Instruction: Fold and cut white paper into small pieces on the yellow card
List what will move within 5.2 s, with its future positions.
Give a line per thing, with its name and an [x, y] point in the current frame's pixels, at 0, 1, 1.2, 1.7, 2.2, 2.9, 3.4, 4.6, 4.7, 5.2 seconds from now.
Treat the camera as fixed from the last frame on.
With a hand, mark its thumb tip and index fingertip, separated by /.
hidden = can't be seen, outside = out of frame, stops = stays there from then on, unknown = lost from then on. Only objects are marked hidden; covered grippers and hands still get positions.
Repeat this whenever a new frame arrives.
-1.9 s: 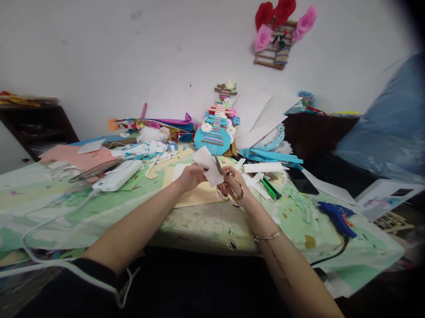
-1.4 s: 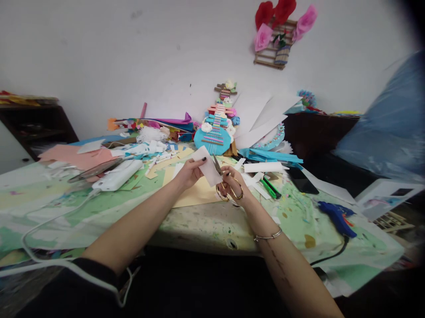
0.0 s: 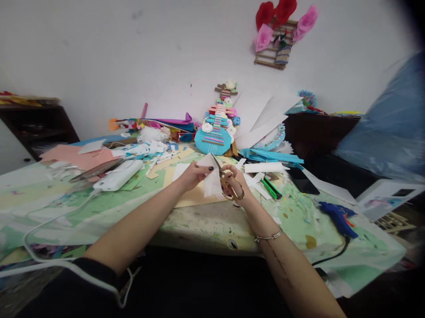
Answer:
metal scissors: [224, 178] [225, 179] [232, 175] [236, 176] hidden hidden hidden hidden hidden hidden
white paper strip: [212, 178] [211, 179] [212, 174] [205, 182] [206, 183] [207, 183] [220, 163] [212, 181] [212, 180] [212, 184]
left hand: [213, 170]/[214, 169] [215, 174]/[217, 172] [212, 168]/[212, 166] [205, 173]/[204, 168] unknown
right hand: [226, 171]/[224, 171] [223, 172]/[222, 171] [228, 166]/[231, 169] [237, 184]/[234, 180] [238, 184]/[235, 185] [216, 175]/[220, 175] [228, 161]/[233, 163] [220, 181]/[219, 183] [220, 181]/[218, 183] [222, 189]/[215, 189]

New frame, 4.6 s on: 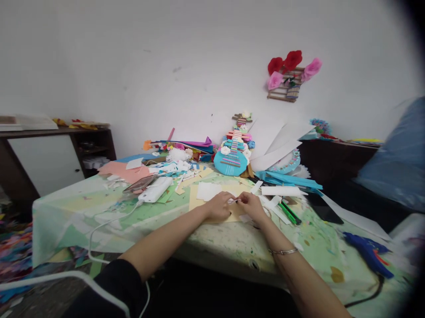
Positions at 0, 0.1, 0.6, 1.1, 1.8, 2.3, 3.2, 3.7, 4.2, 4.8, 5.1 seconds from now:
left hand: [229, 211]/[237, 201] [231, 212]/[237, 204] [226, 206]/[232, 208] [229, 213]/[232, 213] [229, 211]/[232, 213] [230, 211]/[232, 213] [231, 210]/[231, 210] [232, 216]/[233, 220] [231, 225]/[235, 219] stops
right hand: [240, 201]/[238, 203] [240, 202]/[238, 203] [242, 209]/[235, 208] [240, 213]/[235, 212] stops

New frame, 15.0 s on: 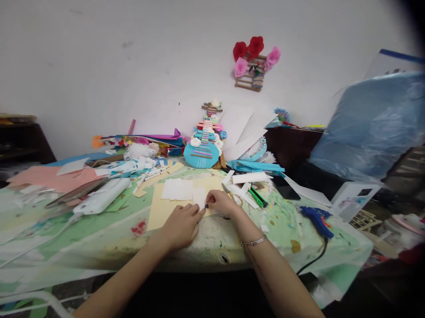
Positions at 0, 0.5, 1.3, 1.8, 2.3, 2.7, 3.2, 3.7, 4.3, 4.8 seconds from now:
white paper strip: [199, 198] [199, 197] [201, 200] [205, 191] [203, 193] [203, 197] [204, 202] stops
left hand: [197, 223]/[206, 213] [196, 222]/[206, 212] [195, 222]/[204, 215] [185, 213]/[191, 204] [246, 221]/[255, 215] [225, 197]/[235, 186] [200, 202]/[205, 199] [197, 202]/[200, 205] [199, 209]/[204, 212] [200, 207]/[204, 213]
right hand: [209, 206]/[207, 204] [210, 205]/[208, 203] [201, 196]/[199, 189] [216, 185]/[212, 182] [207, 185]/[209, 182] unknown

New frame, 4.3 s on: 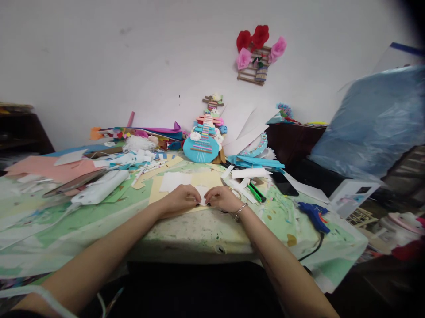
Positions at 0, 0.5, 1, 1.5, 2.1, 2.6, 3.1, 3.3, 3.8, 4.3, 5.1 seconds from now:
left hand: [198, 202]/[202, 205] [199, 200]/[203, 206] [199, 199]/[202, 197] [199, 199]/[201, 198] [199, 200]/[201, 199] [199, 202]/[202, 207] [203, 216]/[205, 208] [204, 217]/[205, 211] [203, 218]/[206, 211] stops

